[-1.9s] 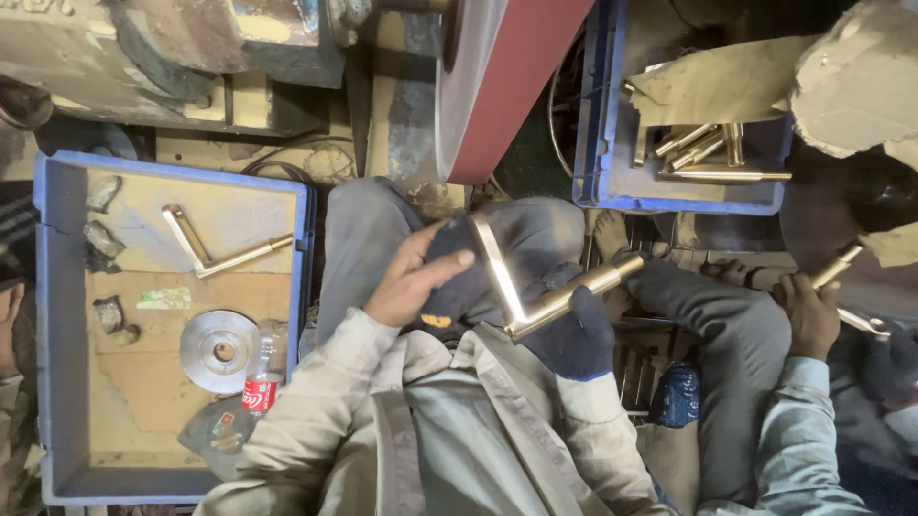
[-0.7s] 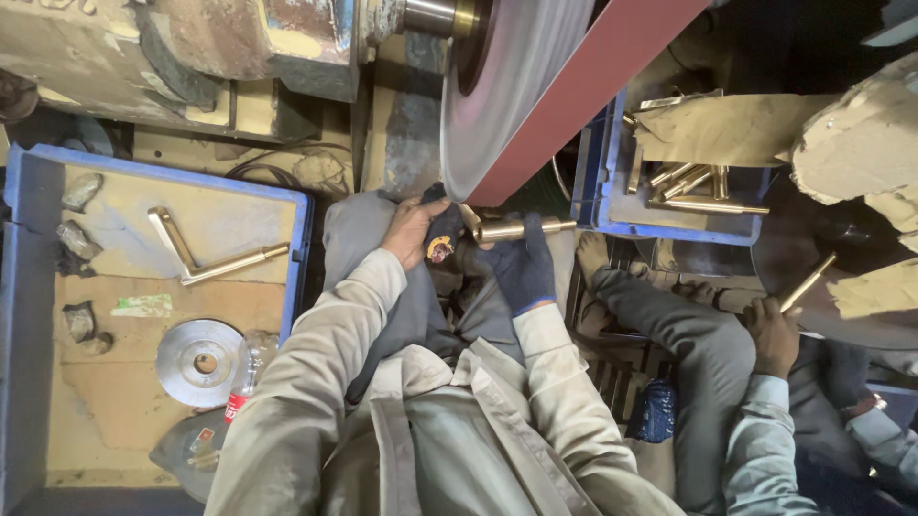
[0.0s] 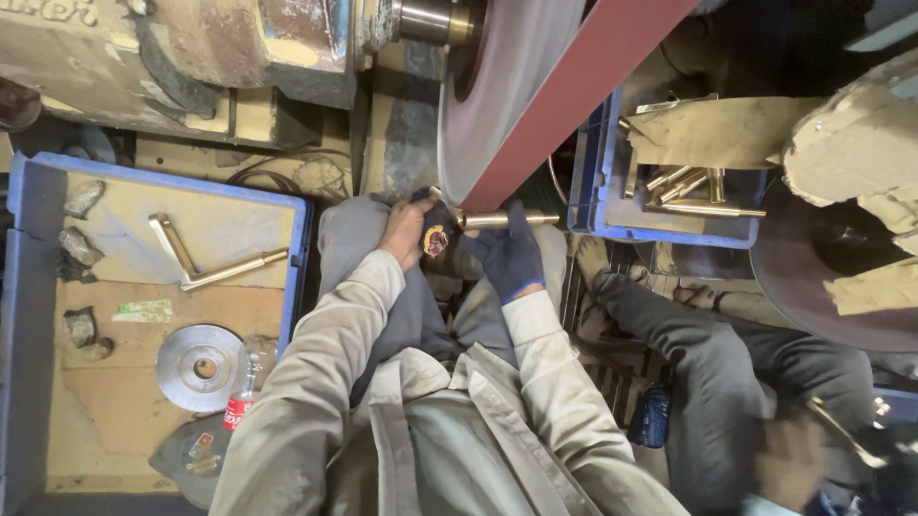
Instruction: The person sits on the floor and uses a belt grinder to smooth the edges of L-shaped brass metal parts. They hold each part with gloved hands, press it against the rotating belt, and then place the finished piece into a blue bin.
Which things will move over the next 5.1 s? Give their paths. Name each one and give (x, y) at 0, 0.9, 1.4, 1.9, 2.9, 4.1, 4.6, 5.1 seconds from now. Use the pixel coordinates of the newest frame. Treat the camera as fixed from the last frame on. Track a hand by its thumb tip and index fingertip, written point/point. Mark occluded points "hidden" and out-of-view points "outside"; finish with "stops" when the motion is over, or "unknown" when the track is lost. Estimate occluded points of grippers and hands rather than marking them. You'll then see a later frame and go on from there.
L-shaped brass part: (480, 221) (538, 351) (540, 360) (532, 360) (484, 315) (482, 240) (483, 308) (352, 276)
dark folded glove pad with yellow cuff: (438, 226) (466, 323) (465, 326) (457, 322) (429, 280) (433, 244) (462, 301) (281, 285)
left hand: (432, 196)/(436, 198) (480, 308)/(482, 264) (479, 311)/(482, 261) (469, 312)/(473, 263) (441, 255)/(441, 254) (436, 216)/(445, 226) (484, 315)/(478, 273) (316, 262)/(306, 255)
right hand: (521, 207)/(494, 205) (572, 321)/(544, 309) (574, 333)/(556, 311) (567, 335)/(549, 313) (532, 303)/(505, 294) (517, 229)/(497, 233) (448, 331)/(452, 309) (455, 317)/(467, 296)

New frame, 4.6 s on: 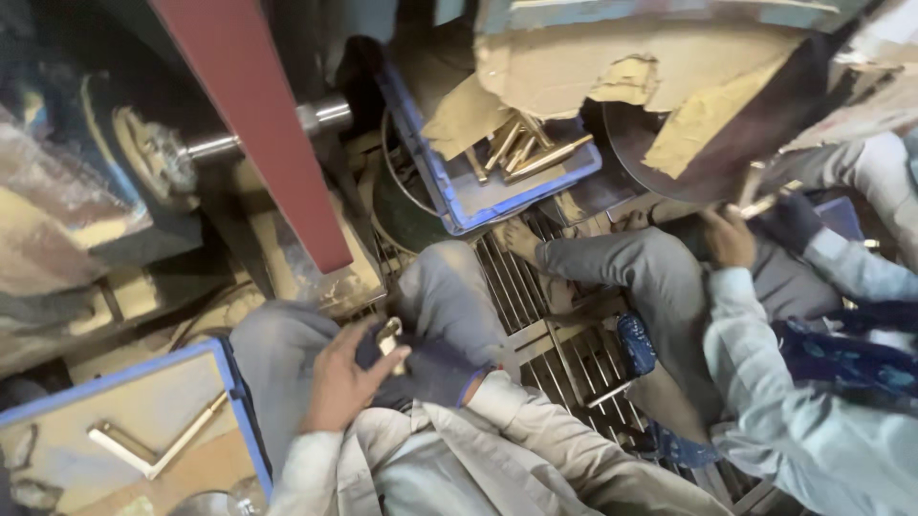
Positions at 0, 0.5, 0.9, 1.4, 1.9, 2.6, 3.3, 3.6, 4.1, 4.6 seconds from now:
L-shaped brass part: (390, 344) (248, 385) (127, 441) (168, 423) (169, 440) stops
L-shaped brass part: (542, 161) (542, 161) (542, 161) (542, 161) (532, 165) (511, 177) (495, 192) (509, 223) (455, 348) (422, 323)
dark folded glove pad with yellow cuff: (373, 348) (190, 429) (139, 457) (161, 414) (227, 373) (246, 379) (253, 380) (264, 376) (371, 357) (356, 374)
left hand: (398, 349)/(375, 316) (215, 391)/(204, 390) (171, 439)/(153, 439) (194, 396)/(167, 408) (247, 355)/(228, 366) (273, 372)/(238, 359) (274, 372)/(239, 360) (280, 369)/(251, 354) (386, 340)/(380, 329) (350, 349)/(354, 345)
right hand: (385, 379)/(383, 357) (378, 364)/(382, 340) (442, 305)/(451, 293) (552, 179)/(560, 170) (572, 125)/(600, 125) (497, 164)/(498, 155) (552, 132)/(551, 136) (580, 147)/(554, 152) (492, 279)/(472, 279) (429, 344)/(430, 285)

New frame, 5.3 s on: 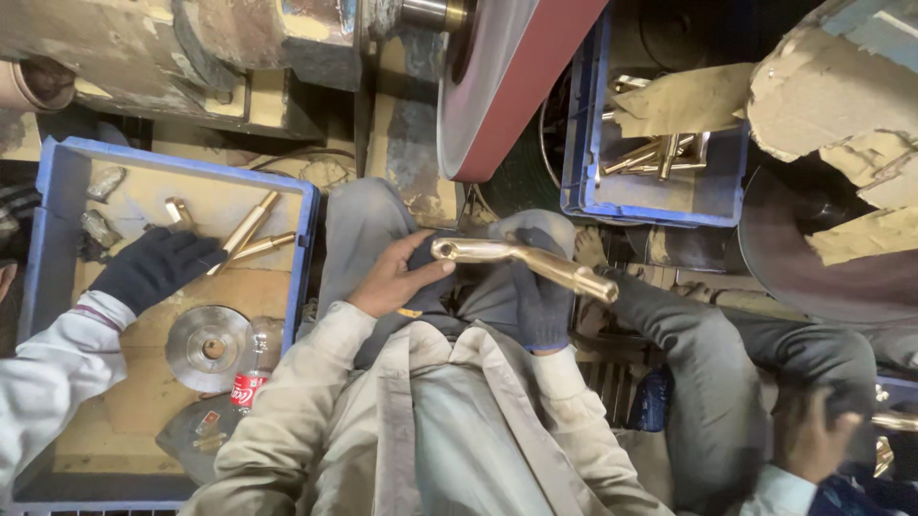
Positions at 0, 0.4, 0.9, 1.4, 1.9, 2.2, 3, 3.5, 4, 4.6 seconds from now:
L-shaped brass part: (526, 257) (501, 196) (486, 175) (499, 176) (488, 172) (490, 174) (493, 175) (482, 180) (459, 186) (485, 189)
dark folded glove pad with yellow cuff: (427, 272) (411, 233) (409, 218) (437, 217) (413, 216) (426, 215) (430, 216) (417, 215) (411, 215) (428, 217)
left hand: (451, 266)/(454, 238) (436, 220)/(437, 199) (427, 198)/(429, 187) (451, 195)/(453, 188) (428, 193)/(428, 183) (440, 194)/(442, 187) (441, 193)/(440, 188) (430, 193)/(434, 186) (425, 189)/(429, 183) (441, 191)/(445, 195)
right hand: (515, 259)/(530, 228) (488, 206)/(498, 192) (479, 182)/(486, 164) (498, 180)/(503, 166) (476, 178)/(484, 161) (488, 179)/(491, 169) (491, 177)/(490, 164) (484, 175)/(484, 165) (480, 172)/(482, 157) (495, 178)/(491, 179)

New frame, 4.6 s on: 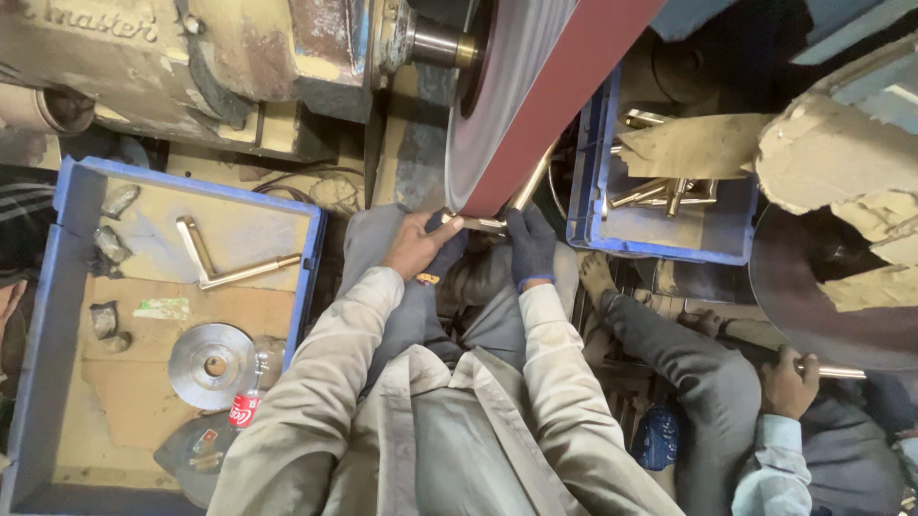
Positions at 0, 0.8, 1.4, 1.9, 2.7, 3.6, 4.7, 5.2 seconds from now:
L-shaped brass part: (502, 222) (525, 285) (510, 218) (477, 217) (478, 219) (518, 247) (498, 229) (483, 226)
dark folded glove pad with yellow cuff: (445, 247) (433, 296) (428, 255) (432, 242) (432, 243) (447, 251) (440, 243) (432, 241)
left hand: (459, 223)/(462, 226) (447, 285)/(455, 252) (445, 238)/(447, 220) (442, 222)/(446, 219) (441, 220)/(444, 223) (460, 225)/(457, 229) (445, 213)/(449, 220) (436, 211)/(438, 219)
right hand: (512, 212)/(508, 212) (525, 301)/(537, 275) (512, 221)/(510, 211) (502, 198)/(505, 186) (501, 200)/(500, 195) (527, 235)/(527, 229) (510, 224)/(507, 208) (500, 207)/(499, 195)

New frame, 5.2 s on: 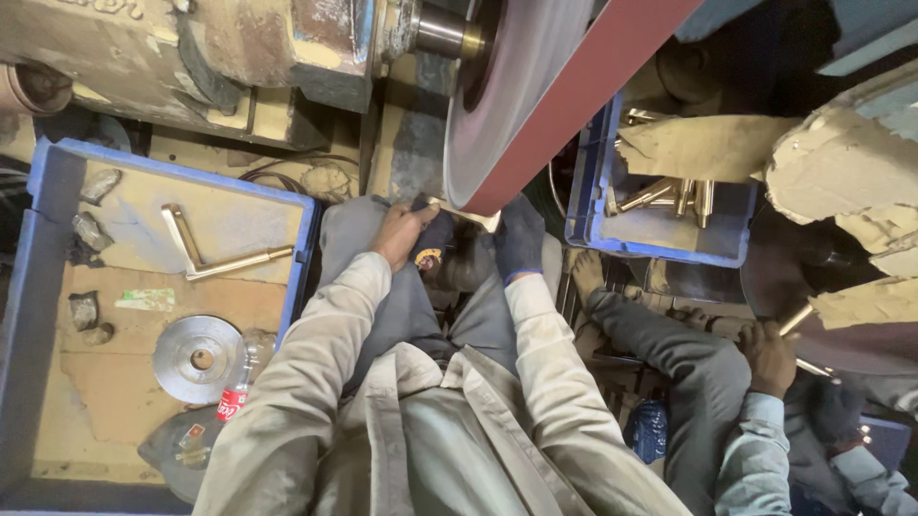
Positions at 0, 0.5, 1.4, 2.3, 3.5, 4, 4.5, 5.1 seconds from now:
L-shaped brass part: (485, 221) (504, 231) (482, 223) (482, 220) (521, 244) (496, 224) (510, 235) (527, 229)
dark folded glove pad with yellow cuff: (433, 235) (437, 240) (428, 237) (426, 236) (439, 257) (435, 242) (433, 251) (453, 253)
left hand: (437, 205)/(439, 213) (447, 215)/(449, 216) (433, 209)/(434, 210) (435, 210)/(434, 214) (449, 233)/(454, 227) (442, 214)/(440, 216) (441, 229)/(439, 229) (463, 232)/(460, 234)
right hand: (504, 202)/(502, 190) (514, 225)/(514, 216) (503, 208)/(496, 193) (505, 195)/(495, 186) (524, 246)/(530, 230) (516, 212)/(516, 197) (516, 221)/(518, 213) (531, 226)/(541, 213)

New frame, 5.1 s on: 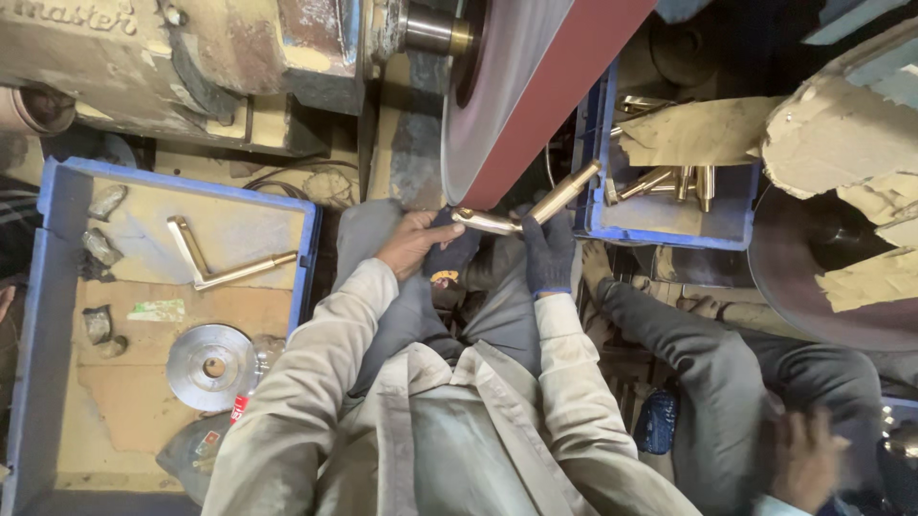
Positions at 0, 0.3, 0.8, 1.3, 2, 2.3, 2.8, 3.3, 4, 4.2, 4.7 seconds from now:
L-shaped brass part: (524, 224) (524, 223) (523, 225) (533, 274) (522, 251) (517, 233) (498, 225) (504, 231) (534, 249) (534, 248) (526, 230)
dark folded glove pad with yellow cuff: (450, 251) (456, 244) (453, 243) (447, 270) (450, 252) (451, 242) (445, 236) (435, 248) (441, 276) (442, 276) (443, 267)
left hand: (459, 229)/(456, 231) (464, 218)/(463, 224) (463, 217)/(459, 226) (449, 247)/(455, 247) (460, 227)/(458, 230) (458, 215)/(455, 220) (448, 208)/(448, 212) (439, 223)/(441, 227) (446, 260)/(455, 235) (446, 263)/(453, 235) (452, 253)/(459, 233)
right hand: (527, 220)/(537, 206) (528, 213)/(530, 212) (528, 205)/(529, 214) (538, 271)/(548, 249) (542, 227)/(536, 232) (538, 204)/(532, 202) (521, 192)/(510, 202) (515, 207)/(517, 200) (545, 256)/(556, 230) (546, 259)/(563, 226) (535, 234)/(543, 212)

